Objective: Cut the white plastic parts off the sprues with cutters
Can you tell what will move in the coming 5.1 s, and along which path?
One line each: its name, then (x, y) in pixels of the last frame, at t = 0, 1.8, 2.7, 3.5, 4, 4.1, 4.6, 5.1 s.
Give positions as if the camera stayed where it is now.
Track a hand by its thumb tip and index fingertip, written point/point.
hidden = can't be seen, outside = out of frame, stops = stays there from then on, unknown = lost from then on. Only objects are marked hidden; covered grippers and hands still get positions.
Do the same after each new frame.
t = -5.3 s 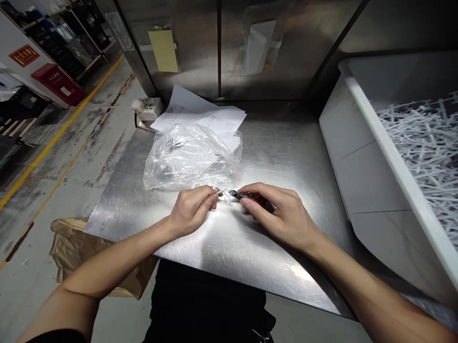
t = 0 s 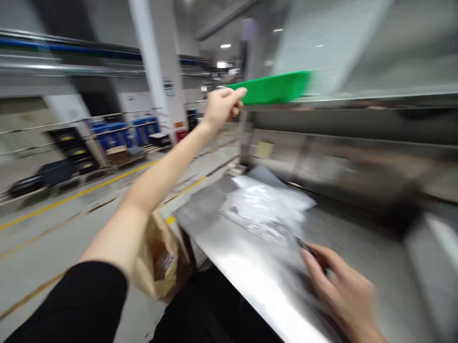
small black cutters: (306, 248) (328, 235) (293, 248) (294, 250) (293, 249) (292, 249) (294, 248) (291, 248)
right hand: (302, 248)/(298, 253) (322, 232)/(321, 236) (295, 250)/(292, 249) (295, 252)/(293, 251) (294, 250)/(292, 251) (293, 249)/(291, 250) (296, 249)/(292, 252) (292, 250)/(289, 248)

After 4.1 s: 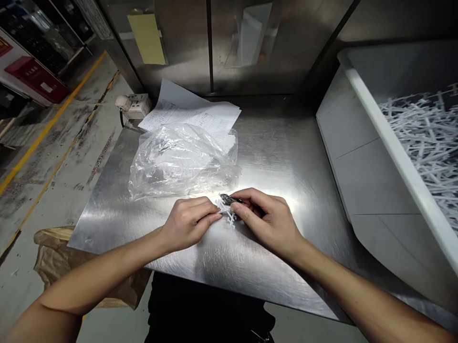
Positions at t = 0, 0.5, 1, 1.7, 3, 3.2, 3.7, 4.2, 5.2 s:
white plastic sprue: (226, 211) (225, 207) (225, 212) (225, 212) (220, 201) stops
left hand: (220, 214)/(219, 218) (221, 210)/(218, 215) (221, 211)/(219, 215) (222, 212)/(220, 215) (210, 200)/(214, 209) (210, 201)/(213, 212) (213, 200)/(217, 203) (212, 199)/(215, 208) (213, 199)/(218, 202)

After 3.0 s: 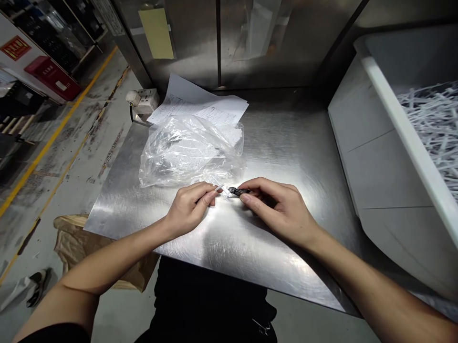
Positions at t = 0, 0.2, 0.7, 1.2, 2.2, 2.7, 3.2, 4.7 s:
white plastic sprue: (225, 192) (225, 192) (227, 190) (224, 193) (224, 191) (226, 193) (230, 197) (232, 202)
left hand: (215, 191)/(219, 200) (216, 192)/(218, 202) (218, 191)/(222, 195) (217, 191)/(220, 199) (218, 191)/(223, 194) (221, 192)/(224, 196) (222, 201)/(226, 205) (224, 204)/(229, 203)

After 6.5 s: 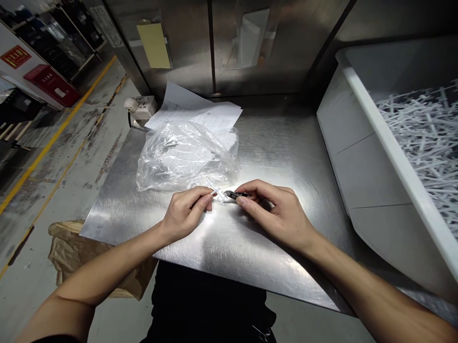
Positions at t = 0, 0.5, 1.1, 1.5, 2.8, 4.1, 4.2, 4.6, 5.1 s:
small black cutters: (233, 195) (233, 196) (234, 194) (232, 199) (233, 194) (232, 193) (229, 195) (232, 190) (266, 167)
left hand: (211, 196)/(217, 198) (211, 197)/(217, 201) (211, 194)/(217, 199) (210, 194)/(215, 197) (212, 195)/(216, 197) (93, 244)/(96, 235) (115, 233)/(119, 224) (162, 198)/(166, 190) (150, 196)/(155, 191)
right hand: (237, 197)/(235, 195) (236, 198)/(233, 196) (236, 195)/(234, 196) (236, 200)/(232, 198) (236, 196)/(235, 196) (231, 197)/(233, 194) (230, 199)/(231, 196) (235, 193)/(234, 190) (262, 166)/(257, 175)

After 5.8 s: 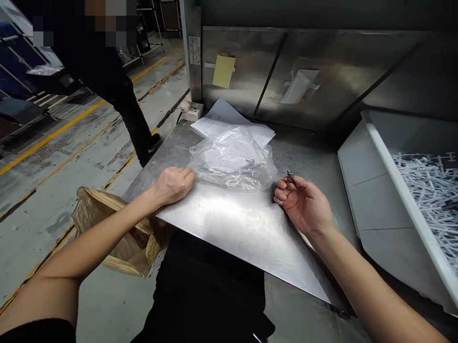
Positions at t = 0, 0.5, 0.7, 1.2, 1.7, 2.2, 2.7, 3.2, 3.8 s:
small black cutters: (291, 178) (289, 186) (280, 184) hidden hidden hidden hidden hidden hidden
clear plastic bag: (232, 159) (232, 159) (232, 161) (236, 165) (234, 170) (234, 169) stops
left hand: (191, 176)/(187, 181) (189, 186)/(185, 191) (191, 187)/(187, 190) (187, 189)/(183, 195) (208, 208)/(217, 204) (225, 217)/(230, 196) (222, 213)/(225, 192) (260, 198)/(262, 166) (248, 209)/(252, 181)
right hand: (291, 175)/(295, 186) (285, 179)/(288, 179) (266, 182)/(271, 185) (278, 180)/(285, 189) (273, 197)/(275, 204) (252, 207)/(247, 192) (253, 207)/(248, 196) (255, 197)/(248, 188) (252, 203)/(245, 189)

